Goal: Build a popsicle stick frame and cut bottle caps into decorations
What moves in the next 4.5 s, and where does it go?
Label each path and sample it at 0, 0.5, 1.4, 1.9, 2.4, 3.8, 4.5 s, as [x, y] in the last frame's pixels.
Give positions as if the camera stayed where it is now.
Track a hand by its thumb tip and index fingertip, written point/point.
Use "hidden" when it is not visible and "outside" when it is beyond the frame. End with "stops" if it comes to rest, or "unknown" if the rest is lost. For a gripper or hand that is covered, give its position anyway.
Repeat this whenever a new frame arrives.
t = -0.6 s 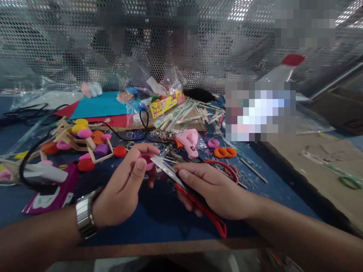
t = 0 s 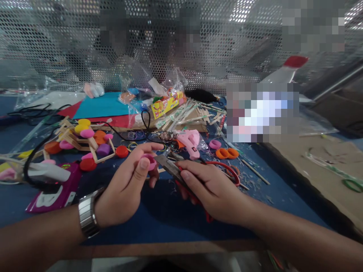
pink bottle cap: [150, 162] [151, 164] [152, 166] [151, 161] [152, 163] [140, 159] [142, 163]
red utility knife: [186, 184] [184, 187] [188, 202] [190, 204] [188, 203] [186, 181] [185, 179]
left hand: [149, 153]/[162, 148] [153, 159]/[164, 155] [159, 167]/[168, 160] [157, 159]/[164, 155] [160, 162]/[165, 156] [145, 153]/[152, 155] [145, 162]/[152, 162]
right hand: [177, 171]/[175, 186] [173, 176]/[174, 192] [170, 176]/[179, 197] [169, 177]/[171, 195] [168, 178]/[173, 196] [173, 186]/[162, 170] [172, 184]/[163, 168]

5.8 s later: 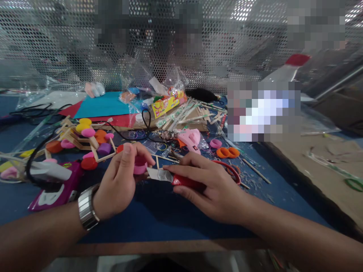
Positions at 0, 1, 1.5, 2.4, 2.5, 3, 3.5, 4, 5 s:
pink bottle cap: [140, 165] [143, 169] [144, 171] [149, 177] [149, 177] [151, 181] [151, 184] [145, 171] [145, 173]
red utility knife: [186, 181] [185, 182] [184, 185] [181, 190] [181, 191] [180, 193] [180, 196] [182, 185] [185, 185]
left hand: [139, 138]/[151, 165] [174, 178]/[152, 165] [178, 184]/[150, 170] [182, 194]/[152, 180] [183, 195]/[153, 181] [183, 200]/[154, 185] [183, 207]/[156, 191] [185, 192]/[154, 173] [181, 189]/[152, 175]
right hand: [173, 186]/[163, 168] [176, 186]/[163, 172] [177, 187]/[161, 174] [178, 190]/[160, 180] [178, 191]/[160, 181] [177, 193]/[160, 185] [177, 196]/[161, 190] [174, 191]/[161, 177] [178, 190]/[164, 178]

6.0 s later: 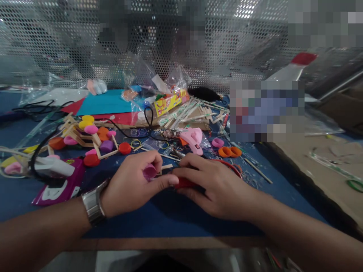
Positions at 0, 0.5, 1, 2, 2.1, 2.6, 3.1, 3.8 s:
pink bottle cap: [150, 173] [146, 155] [148, 152] [158, 155] [157, 155] [157, 155] [157, 155] [157, 161]
red utility knife: [187, 183] [229, 123] [233, 118] [197, 184] [198, 184] [199, 187] [195, 180] [200, 190]
left hand: [179, 171]/[156, 175] [155, 156]/[152, 154] [154, 160]/[156, 149] [167, 161]/[167, 154] [168, 159]/[167, 146] [167, 159]/[165, 152] [167, 160]/[166, 152] [166, 161]/[172, 157]
right hand: [179, 185]/[170, 178] [215, 122]/[211, 118] [219, 116]/[219, 113] [191, 173]/[170, 166] [188, 167]/[170, 157] [185, 167]/[170, 158] [183, 173]/[166, 158] [180, 171]/[164, 161]

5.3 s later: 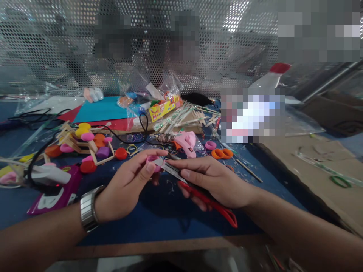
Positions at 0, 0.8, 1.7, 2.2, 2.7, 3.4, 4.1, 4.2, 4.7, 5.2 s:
left hand: [156, 160]/[165, 157] [163, 164]/[164, 151] [163, 161]/[164, 153] [164, 163]/[165, 147] [160, 157]/[165, 148] [166, 162]/[165, 152] [166, 164]/[159, 152] [163, 158]/[159, 151] [166, 160]/[158, 152] [165, 161]/[157, 153]

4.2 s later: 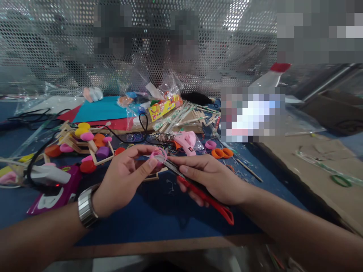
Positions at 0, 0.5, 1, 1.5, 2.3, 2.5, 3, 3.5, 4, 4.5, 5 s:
pink bottle cap: [158, 158] [157, 158] [157, 158] [156, 157] [157, 158] [156, 158] [157, 159] [156, 158] [163, 163] stops
red utility knife: [196, 189] [196, 192] [192, 192] [195, 189] [196, 195] [195, 195] [195, 188] [194, 193] [198, 198] [200, 199] [201, 198]
left hand: [163, 158]/[159, 151] [166, 159]/[158, 152] [165, 160]/[157, 152] [159, 155]/[154, 153] [164, 161]/[156, 154] [164, 162]/[154, 155] [162, 158]/[154, 152] [161, 159]/[148, 158] [164, 167]/[154, 166] [169, 170]/[168, 160] [168, 172]/[158, 163]
right hand: [174, 168]/[159, 156] [174, 171]/[159, 156] [173, 173]/[159, 156] [175, 169]/[160, 154] [174, 172]/[158, 157] [174, 172]/[158, 157] [175, 165]/[161, 153] [171, 174]/[156, 159] [169, 178]/[156, 160] [172, 171]/[157, 166] [171, 171]/[158, 164]

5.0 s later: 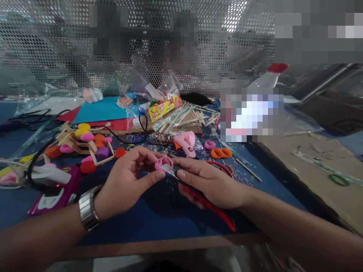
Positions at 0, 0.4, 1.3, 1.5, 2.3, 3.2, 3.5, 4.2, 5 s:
red utility knife: [200, 198] [201, 196] [202, 196] [201, 196] [198, 199] [201, 199] [203, 203] [204, 206] [204, 199]
left hand: [168, 172]/[158, 164] [169, 173]/[164, 159] [168, 178]/[163, 165] [168, 178]/[160, 166] [168, 171]/[161, 162] [169, 164]/[162, 160] [172, 167]/[162, 163] [171, 169]/[159, 164] [169, 167]/[163, 163]
right hand: [171, 171]/[158, 164] [172, 171]/[158, 168] [174, 170]/[160, 160] [172, 171]/[158, 161] [172, 173]/[156, 163] [170, 169]/[177, 185] [171, 171]/[179, 188] [170, 172]/[155, 169] [173, 169]/[157, 158]

